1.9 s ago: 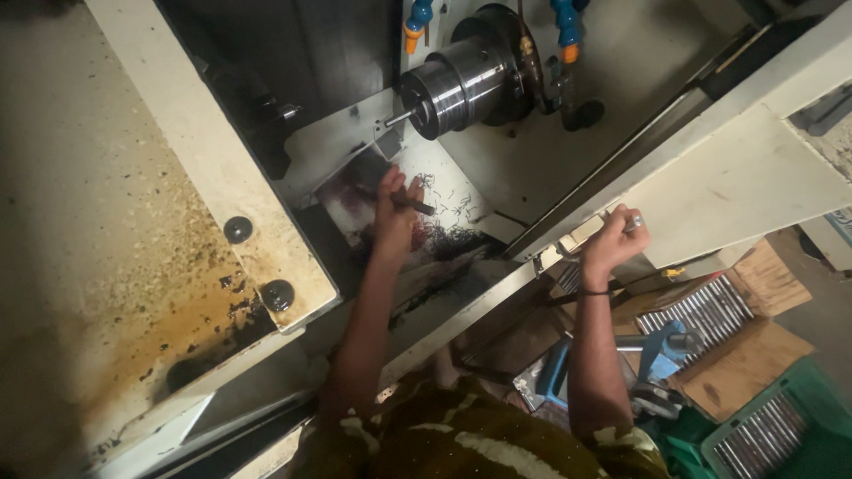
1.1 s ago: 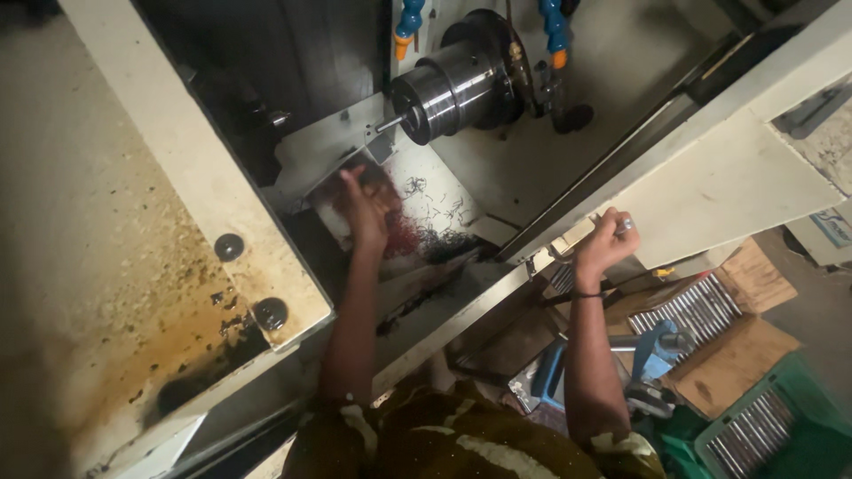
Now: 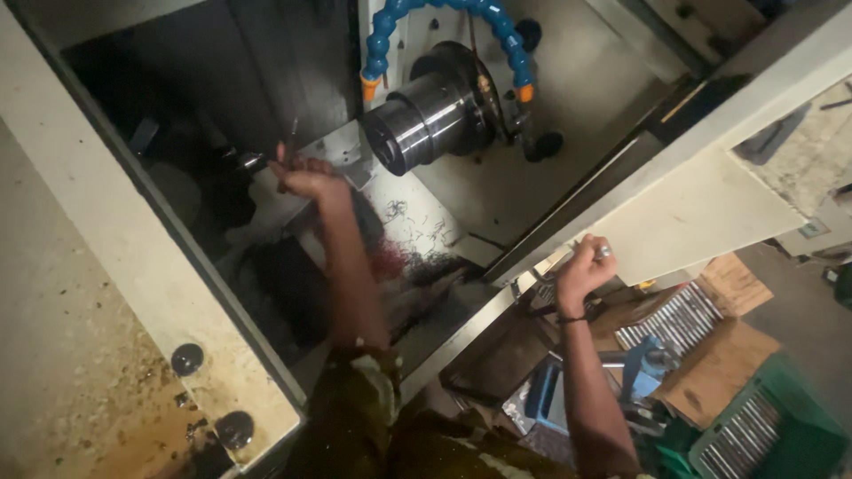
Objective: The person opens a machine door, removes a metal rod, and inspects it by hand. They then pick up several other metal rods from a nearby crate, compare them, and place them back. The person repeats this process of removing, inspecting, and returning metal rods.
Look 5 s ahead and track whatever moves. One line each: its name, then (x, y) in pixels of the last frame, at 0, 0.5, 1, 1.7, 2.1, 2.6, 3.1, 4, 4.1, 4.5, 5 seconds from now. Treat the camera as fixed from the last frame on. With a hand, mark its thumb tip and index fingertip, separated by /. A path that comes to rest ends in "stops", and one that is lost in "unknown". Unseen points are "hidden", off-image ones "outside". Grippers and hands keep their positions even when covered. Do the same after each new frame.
dark metal rod: (292, 141) (358, 156) (372, 147) (364, 156) stops
shiny machined metal rod: (367, 171) (381, 213) (394, 217) hidden hidden hidden hidden hidden hidden hidden hidden
metal rod with a shiny end: (602, 253) (603, 252) (614, 242) (621, 242) (619, 238) (617, 237) (616, 240) (615, 240) (614, 237) (598, 227) (505, 250)
cream sliding machine door with tape residue: (646, 177) (646, 177) (646, 177) (646, 177) (646, 177) (646, 177) (646, 177) (646, 177) (646, 177) (635, 157) (617, 161)
left hand: (273, 152)/(287, 136) (327, 160)/(346, 151) (362, 135)/(371, 130) (362, 174)/(352, 165) (366, 178)/(352, 159) (364, 179)/(352, 157) (361, 177)/(350, 161) (362, 175)/(352, 158) (361, 173)/(353, 156) (367, 187)/(362, 182) (315, 337)/(308, 333)
right hand: (591, 235)/(586, 257) (593, 233)/(587, 255) (603, 225)/(594, 244) (607, 225)/(599, 240) (604, 224)/(599, 242) (602, 224)/(597, 243) (602, 227)/(594, 244) (601, 224)/(596, 242) (601, 219)/(598, 235) (588, 209)/(580, 224) (492, 238)/(483, 246)

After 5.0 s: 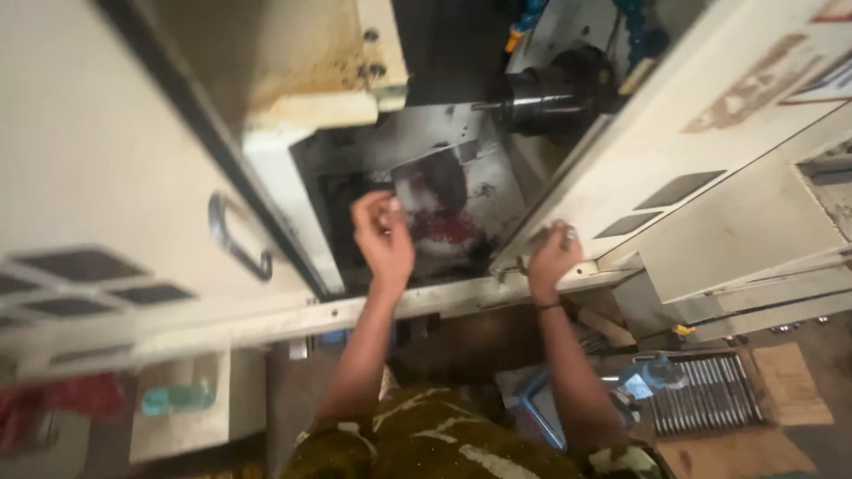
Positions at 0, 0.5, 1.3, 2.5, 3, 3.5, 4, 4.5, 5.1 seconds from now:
metal rod with a shiny end: (568, 236) (436, 230) hidden (251, 343) outside (135, 380) (360, 331) (467, 359) (472, 371)
cream sliding machine door with tape residue: (692, 140) (570, 144) (465, 166) (489, 187) stops
cream sliding machine door with long handle: (100, 213) (16, 249) (50, 236) (78, 216) stops
left hand: (396, 204)/(392, 201) (290, 221)/(240, 209) (273, 187)/(261, 192) (142, 331)/(147, 321) outside (23, 418)/(26, 404) (337, 335)/(332, 313) (455, 341)/(468, 341) (451, 365)/(472, 345)
right hand: (562, 219)/(551, 226) (420, 220)/(419, 229) (295, 240)/(297, 227) (227, 346)/(239, 346) outside (150, 388)/(121, 377) (359, 342)/(360, 304) (483, 385)/(488, 351) (479, 396)/(481, 361)

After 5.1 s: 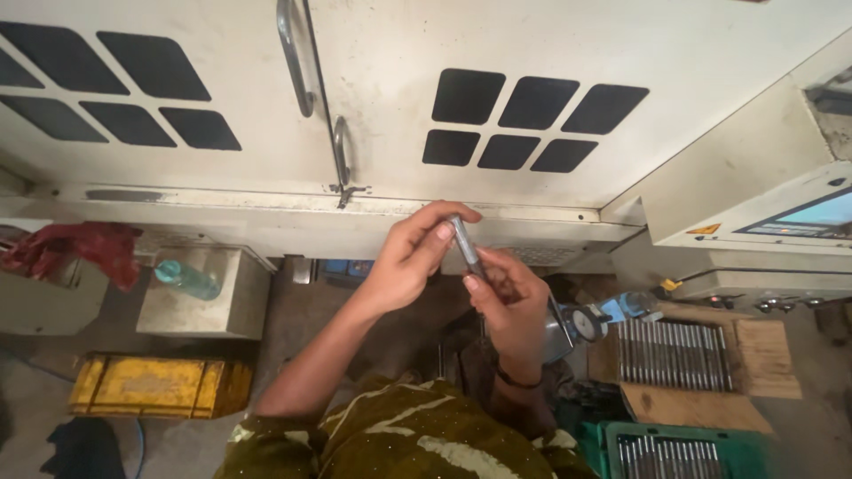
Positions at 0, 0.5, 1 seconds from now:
left hand: (450, 228)/(472, 219) (450, 237)/(462, 234) (457, 237)/(473, 233)
right hand: (470, 280)/(477, 250) (468, 288)/(477, 266) (478, 289)/(506, 271)

